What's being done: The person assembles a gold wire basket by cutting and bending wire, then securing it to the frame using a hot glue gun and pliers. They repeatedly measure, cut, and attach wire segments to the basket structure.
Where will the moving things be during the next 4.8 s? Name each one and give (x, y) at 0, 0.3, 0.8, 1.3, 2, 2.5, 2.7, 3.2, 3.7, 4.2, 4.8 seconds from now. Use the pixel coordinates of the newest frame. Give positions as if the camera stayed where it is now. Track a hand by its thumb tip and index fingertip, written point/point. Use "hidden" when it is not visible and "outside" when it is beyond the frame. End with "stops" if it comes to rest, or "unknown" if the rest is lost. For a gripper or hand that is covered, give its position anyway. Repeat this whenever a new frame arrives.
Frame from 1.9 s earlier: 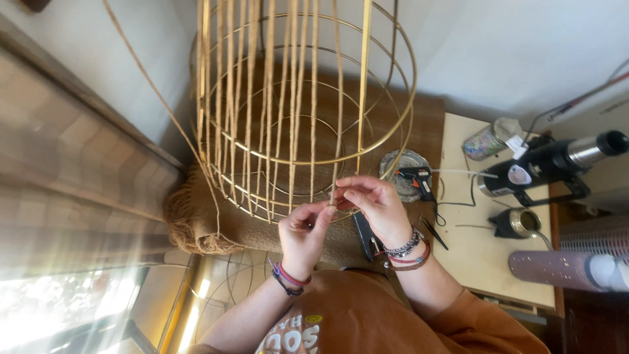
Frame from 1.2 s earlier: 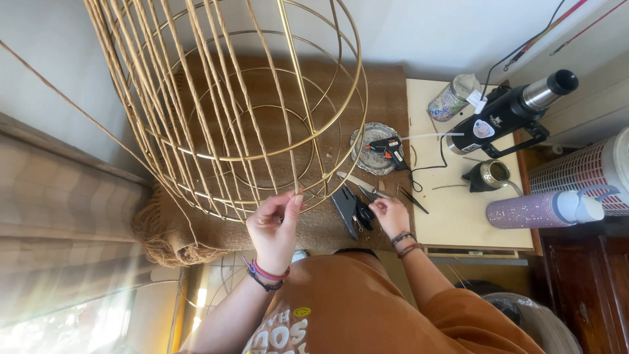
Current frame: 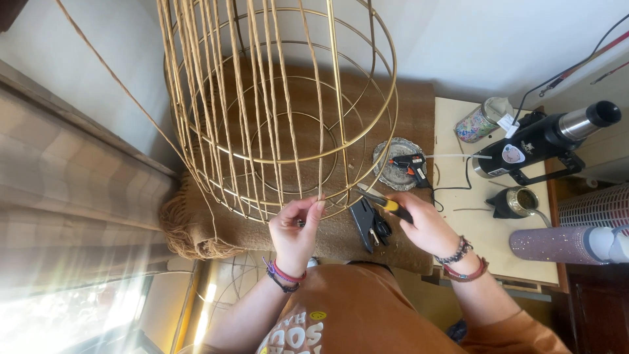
yellow and black needle-nose pliers: (389, 205) (365, 199) (359, 198) (355, 196) (361, 196) (359, 196) (359, 196) (356, 197) stops
tan twine strand: (319, 108) (321, 108) (323, 108) (326, 107) (326, 105) (327, 105) (326, 106) (325, 103) (326, 101) (325, 104) (334, 102)
left hand: (323, 203)/(322, 200) (320, 202)/(318, 200) (315, 201)/(314, 200) (318, 199)/(317, 202) (290, 196)/(290, 208) (311, 208)/(300, 213) (301, 199)/(302, 220) (322, 200)/(323, 205) (324, 206)/(325, 200) (321, 205)/(323, 205) (315, 206)/(321, 203)
right hand: (404, 216)/(387, 199) (390, 211)/(366, 189) (388, 198)/(364, 186) (378, 200)/(358, 186) (379, 198)/(361, 190) (374, 199)/(358, 191) (375, 199)/(358, 191) (372, 204)/(353, 190) (376, 198)/(359, 189) (375, 203)/(357, 190) (375, 205)/(358, 191)

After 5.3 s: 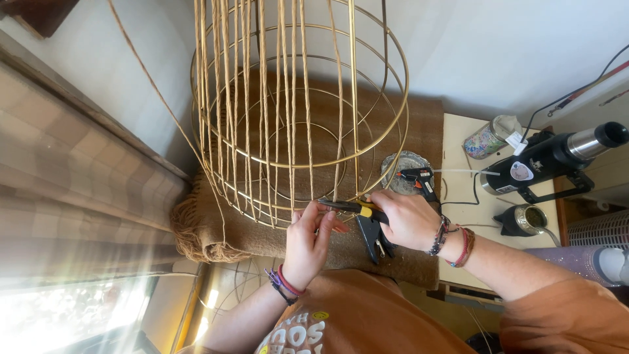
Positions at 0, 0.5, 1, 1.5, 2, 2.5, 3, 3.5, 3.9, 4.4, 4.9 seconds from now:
yellow and black needle-nose pliers: (365, 210) (367, 211) (369, 211) (363, 211) (361, 213) (362, 210) (381, 207) (401, 225) stops
black stapler: (370, 238) (370, 238) (370, 238) (370, 238) (370, 238) (370, 238) (370, 238) (370, 238) (373, 228) (369, 233) (390, 223)
tan twine strand: (341, 113) (329, 116) (319, 119) (322, 119) (323, 120) (323, 119) (333, 119) (324, 125) stops
left hand: (330, 212)/(337, 213) (315, 212)/(328, 206) (337, 208)/(340, 211) (333, 207)/(334, 205) (328, 210)/(327, 211) (292, 202)/(299, 228) (331, 216)/(342, 218) (329, 217)/(338, 222) (328, 217)/(337, 224) (325, 221)/(335, 229) (317, 224)/(326, 229)
right hand: (386, 215)/(370, 201) (396, 211)/(372, 199) (400, 205)/(376, 202) (395, 206)/(371, 202) (387, 208)/(369, 202) (386, 206)/(368, 200) (398, 216)/(380, 196) (398, 234)/(409, 225) (363, 245)/(389, 228) (363, 258)/(389, 240) (390, 252)/(379, 232)

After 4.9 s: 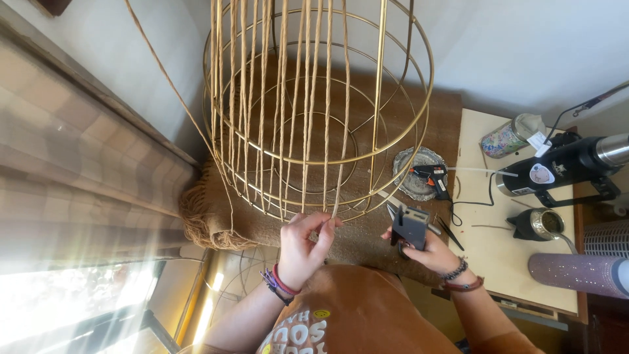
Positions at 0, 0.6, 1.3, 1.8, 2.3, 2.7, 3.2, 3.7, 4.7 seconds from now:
yellow and black needle-nose pliers: (411, 219) (411, 219) (411, 219) (411, 219) (411, 219) (411, 219) (411, 219) (413, 217) (391, 227)
black stapler: (410, 227) (363, 220) (367, 218) (369, 220) (380, 245) (365, 226) (367, 232) stops
left hand: (330, 221)/(339, 227) (334, 224)/(340, 228) (337, 224)/(339, 230) (337, 222)/(345, 229) (335, 213)/(344, 208) (341, 213)/(347, 214) (339, 217)/(347, 220) (341, 218)/(352, 218) (338, 218)/(344, 216)
right hand: (401, 250)/(391, 229) (365, 229)/(361, 209) (370, 229)/(369, 209) (370, 233)/(368, 207) (385, 256)/(386, 238) (366, 241)/(382, 220) (405, 233)/(416, 219) (417, 234)/(418, 222) (407, 235)/(395, 214)

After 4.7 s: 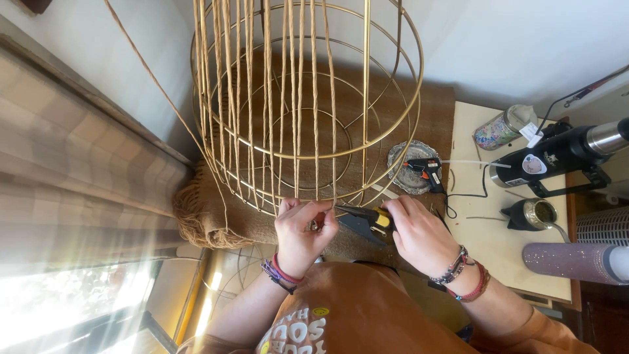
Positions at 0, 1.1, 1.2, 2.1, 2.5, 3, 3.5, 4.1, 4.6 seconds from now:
yellow and black needle-nose pliers: (380, 219) (395, 206) (398, 209) (413, 218) (413, 218) hidden hidden hidden hidden
small black snips: (442, 222) hidden hidden (439, 216) (444, 204) (365, 211) (352, 208) stops
left hand: (329, 212)/(334, 210) (331, 213)/(343, 206) (331, 215)/(343, 205) (341, 206)/(341, 205) (338, 210)/(337, 197) (332, 208)/(330, 200) stops
right hand: (399, 228)/(387, 207) (405, 218)/(396, 194) (409, 222)/(400, 198) (445, 226)/(446, 217) (445, 218)/(448, 207) (380, 220)/(375, 209) (368, 221)/(360, 207) (372, 215)/(363, 208) (374, 219)/(358, 208)

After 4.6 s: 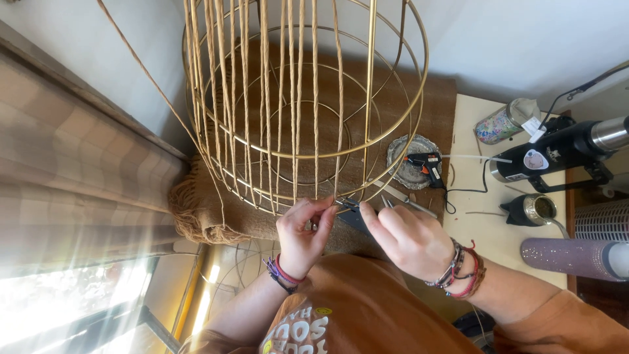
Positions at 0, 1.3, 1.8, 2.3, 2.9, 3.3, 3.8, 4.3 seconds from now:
right hand: (377, 221)/(361, 210) (378, 212)/(363, 203) (368, 211)/(365, 208) (367, 213)/(366, 206) (370, 218)/(355, 208) (371, 217)/(359, 209) (374, 209)/(356, 204) (369, 213)/(354, 207)

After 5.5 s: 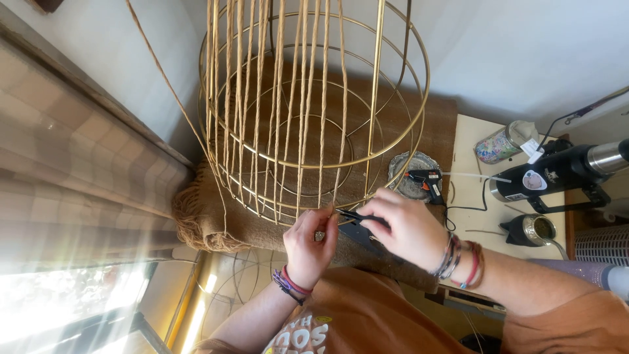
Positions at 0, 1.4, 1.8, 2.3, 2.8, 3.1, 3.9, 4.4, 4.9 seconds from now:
right hand: (366, 218)/(364, 215) (373, 219)/(365, 213) (369, 226)/(365, 222) (368, 218)/(369, 214) (388, 220)/(368, 210) (385, 219)/(367, 211) (377, 231)/(371, 222) stops

